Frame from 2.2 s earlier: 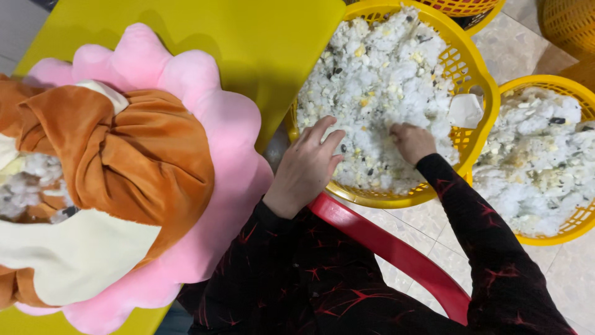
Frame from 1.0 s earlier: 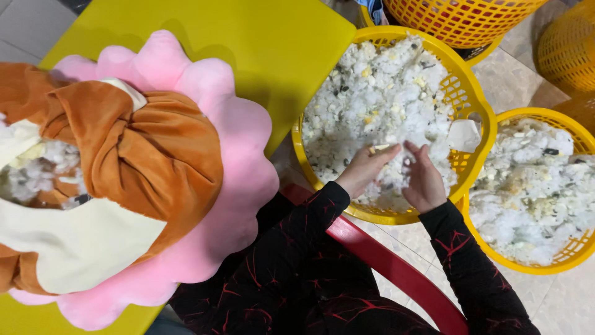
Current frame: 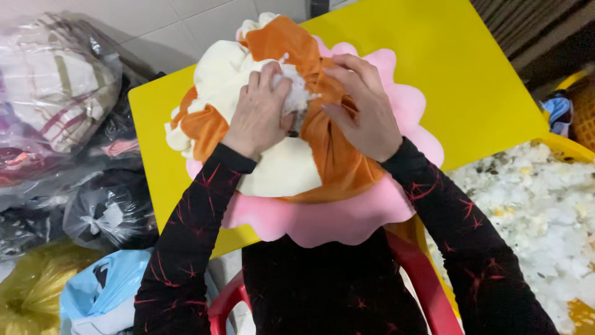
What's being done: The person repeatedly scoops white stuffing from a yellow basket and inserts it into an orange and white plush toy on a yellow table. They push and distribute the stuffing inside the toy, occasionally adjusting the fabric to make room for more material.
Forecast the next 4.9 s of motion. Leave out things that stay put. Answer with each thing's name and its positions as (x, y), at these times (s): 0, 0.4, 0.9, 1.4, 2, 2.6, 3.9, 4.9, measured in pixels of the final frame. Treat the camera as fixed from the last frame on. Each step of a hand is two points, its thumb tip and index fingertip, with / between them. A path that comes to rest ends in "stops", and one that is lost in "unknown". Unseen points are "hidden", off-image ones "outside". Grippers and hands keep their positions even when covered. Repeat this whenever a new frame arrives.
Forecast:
orange and white plush toy with pink mane: (305, 140) (298, 143) (301, 143) (293, 140) (294, 140) (296, 144) (294, 141) (291, 145)
handful of white stuffing: (294, 93) (278, 110) (279, 122) hidden hidden hidden hidden hidden
left hand: (290, 114)/(291, 80) (267, 128)/(268, 109) (262, 119)/(267, 112) (237, 87)/(223, 79) (252, 74)/(248, 49) (280, 90)/(266, 46) (246, 127)/(224, 101) (230, 107)/(227, 81)
right hand: (331, 113)/(331, 78) (292, 123)/(293, 116) (287, 129)/(278, 114) (275, 97)/(273, 93) (304, 65)/(315, 55) (317, 90)/(308, 46) (315, 89)/(316, 51) (322, 106)/(320, 108)

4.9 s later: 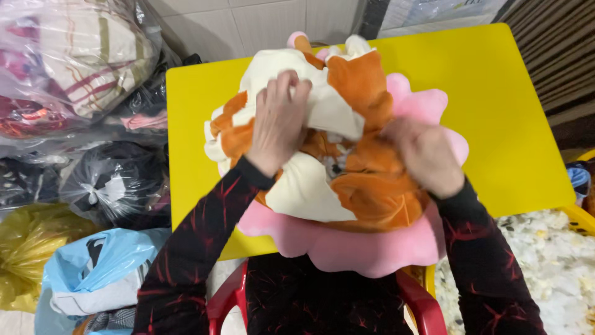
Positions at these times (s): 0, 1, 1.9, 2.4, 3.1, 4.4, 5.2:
orange and white plush toy with pink mane: (335, 158) (339, 168) (338, 164) (336, 166) (327, 171) (332, 167) (329, 154)
left hand: (296, 115)/(302, 89) (304, 171)/(281, 126) (279, 138)/(261, 110) (262, 146)/(262, 143) (264, 197)/(269, 191) (306, 118)/(306, 93) (289, 109)/(291, 102)
right hand: (391, 131)/(386, 132) (427, 154)/(437, 153) (414, 118)/(428, 85) (420, 131)/(409, 118) (441, 153)/(427, 145) (365, 129)/(357, 117) (378, 83)/(384, 84)

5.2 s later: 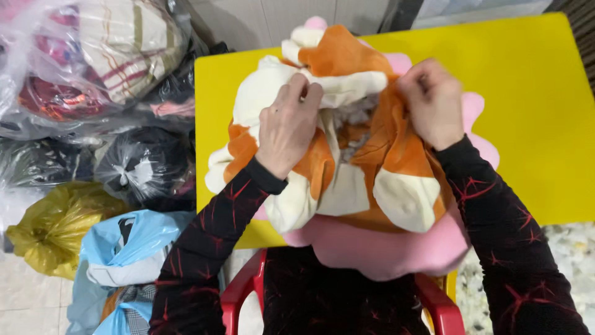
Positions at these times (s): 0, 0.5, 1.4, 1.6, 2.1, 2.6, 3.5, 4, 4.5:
orange and white plush toy with pink mane: (349, 158) (350, 172) (348, 169) (350, 170) (350, 170) (352, 170) (354, 167) (349, 172) (343, 170)
left hand: (310, 110)/(313, 103) (333, 163)/(334, 129) (326, 133)/(327, 85) (346, 140)/(329, 103) (333, 90)/(336, 73) (349, 109)/(347, 56) (309, 107)/(309, 81) (326, 96)/(307, 91) (332, 114)/(322, 90)
right hand: (405, 86)/(412, 88) (379, 166)/(373, 162) (358, 99)/(361, 67) (361, 106)/(363, 68) (369, 108)/(373, 80) (363, 108)/(373, 89) (333, 109)/(348, 54) (343, 101)/(349, 54) (347, 120)/(351, 78)

